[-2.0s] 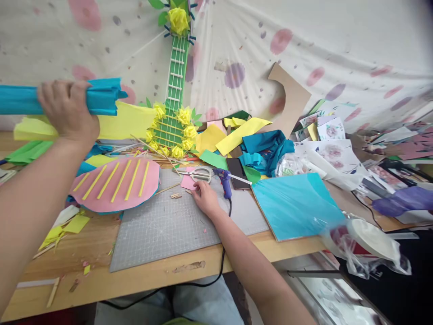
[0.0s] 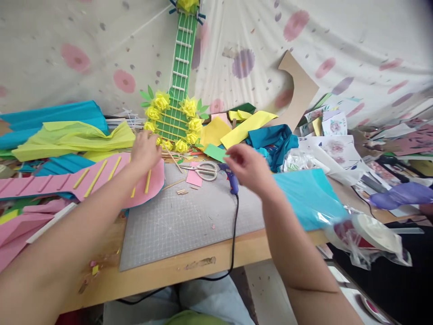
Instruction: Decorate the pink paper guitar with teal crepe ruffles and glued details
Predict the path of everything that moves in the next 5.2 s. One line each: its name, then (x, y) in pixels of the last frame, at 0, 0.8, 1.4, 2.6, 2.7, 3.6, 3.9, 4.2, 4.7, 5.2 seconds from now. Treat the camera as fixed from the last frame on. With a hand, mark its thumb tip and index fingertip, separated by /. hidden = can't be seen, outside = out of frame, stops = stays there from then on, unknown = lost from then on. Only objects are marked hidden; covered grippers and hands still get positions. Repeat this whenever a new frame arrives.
pleated teal crepe strip: hidden (261, 143) (206, 123) (152, 165) (152, 169) (146, 166) (147, 167) (149, 167) stops
short wooden stick: (182, 191) (182, 191) (182, 191) (182, 191) (182, 191) (191, 184) (189, 186) (190, 186) hidden hidden
left hand: (160, 145)/(159, 137) (198, 175)/(202, 163) (200, 143)/(205, 148) (124, 152)/(125, 148) (141, 160)/(135, 154) (179, 186)/(182, 186) (184, 186)/(184, 188) (187, 188)/(189, 186) stops
right hand: (227, 158)/(226, 156) (274, 128)/(272, 120) (227, 103)/(229, 91) (171, 173)/(177, 173) (173, 172)/(178, 171) (196, 189)/(191, 185) (193, 182)/(195, 182) (190, 183)/(192, 184) (195, 179)/(193, 175) (193, 183)/(195, 176)

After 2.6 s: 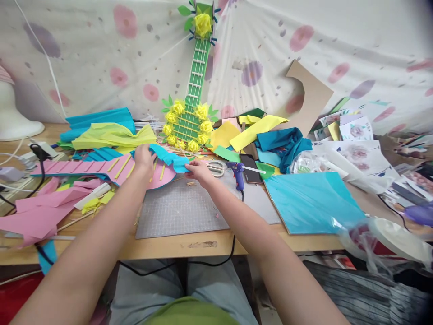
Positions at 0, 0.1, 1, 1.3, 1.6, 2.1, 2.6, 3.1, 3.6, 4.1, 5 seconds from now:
purple hot glue gun: (237, 172) (237, 172) (237, 172) (237, 172) (237, 172) (237, 172) (237, 172) (237, 172) (237, 172) (237, 172) (224, 177)
short wooden stick: (190, 183) (190, 183) (200, 177) (197, 176) (198, 177) hidden hidden hidden hidden hidden hidden
left hand: (147, 144)/(148, 141) (159, 150)/(155, 145) (189, 176)/(191, 177) (193, 176)/(193, 178) (195, 179)/(197, 177) (196, 177)/(199, 175) (195, 177)/(198, 177) (194, 175)/(197, 179) (192, 174)/(187, 173) (194, 177)/(192, 175) (192, 177)/(191, 175)
right hand: (183, 164)/(188, 165) (185, 164)/(189, 164) (204, 181)/(199, 178) (201, 172)/(203, 173) (198, 174)/(200, 175) (203, 171)/(202, 168) (201, 174)/(203, 169) (199, 176)/(200, 171) (198, 179)/(196, 168) (235, 186)/(247, 194) (219, 183)/(220, 188)

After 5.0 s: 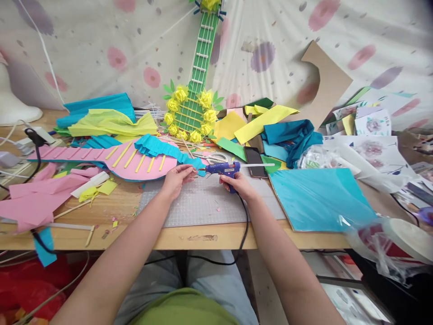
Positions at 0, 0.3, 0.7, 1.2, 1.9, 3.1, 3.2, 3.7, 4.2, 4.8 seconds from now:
purple hot glue gun: (227, 170) (226, 170) (225, 171) (225, 171) (227, 170) (242, 162) stops
short wooden stick: hidden hidden hidden hidden hidden hidden hidden (195, 175) (197, 176) (212, 168)
left hand: (193, 168)/(192, 166) (194, 168)/(194, 168) (195, 168)/(195, 167) (197, 170)/(196, 168) (199, 172)/(199, 171) (196, 169)/(195, 166) (197, 170)/(195, 167) (198, 171)/(199, 164) (198, 174)/(203, 166) (191, 164)/(195, 166)
right hand: (221, 176)/(222, 181) (221, 174)/(223, 183) (219, 176)/(223, 184) (220, 176)/(223, 184) (221, 175)/(226, 184) (236, 163)/(239, 165) (235, 165)/(240, 166) (214, 172)/(215, 176) (198, 172)/(199, 174) (212, 163)/(215, 164)

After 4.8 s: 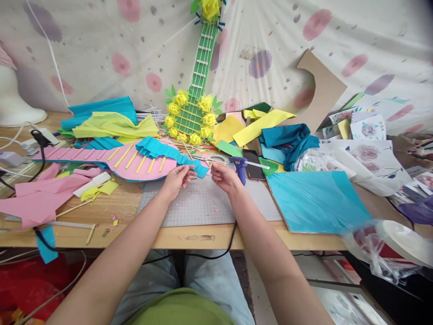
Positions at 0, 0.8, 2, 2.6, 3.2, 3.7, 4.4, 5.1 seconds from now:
short wooden stick: (210, 169) (210, 167) (197, 180) (197, 181) (198, 177) hidden hidden hidden
left hand: (190, 165)/(195, 168) (197, 170)/(196, 172) (199, 173)/(194, 176) (200, 176)/(196, 178) (200, 184)/(198, 174) (194, 180)/(196, 166) (194, 172)/(192, 170) (195, 175)/(193, 171)
right hand: (211, 164)/(213, 165) (211, 166)/(212, 168) (197, 176)/(198, 179) (198, 176)/(200, 179) (200, 174)/(202, 178) (200, 176)/(199, 165) (194, 171)/(196, 172) (195, 172)/(197, 174)

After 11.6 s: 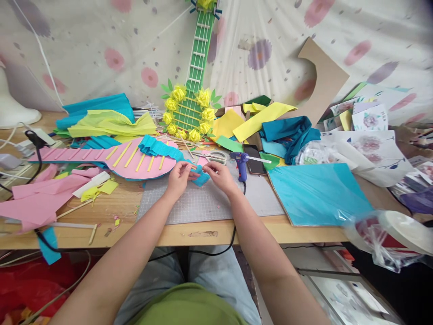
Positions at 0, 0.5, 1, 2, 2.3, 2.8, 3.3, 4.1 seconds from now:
pleated teal crepe strip: (171, 153) (172, 153) (173, 154) (179, 155) (171, 147) (177, 150) (178, 151) (153, 145)
white-handled scissors: (213, 158) (213, 158) (213, 158) (216, 152) (203, 167) (198, 161) (199, 160) (207, 158)
left hand: (193, 165)/(192, 167) (196, 173)/(193, 171) (187, 164)/(184, 168) (194, 151)/(189, 150) (179, 130)/(177, 134) (191, 138)/(189, 141) (193, 135)/(191, 139) (189, 125)/(189, 129)
right hand: (204, 167)/(203, 171) (235, 168)/(246, 166) (227, 170)/(227, 173) (213, 159)/(218, 156) (200, 176)/(209, 171) (193, 168)/(205, 169) (193, 166)/(206, 166) (207, 164)/(214, 162)

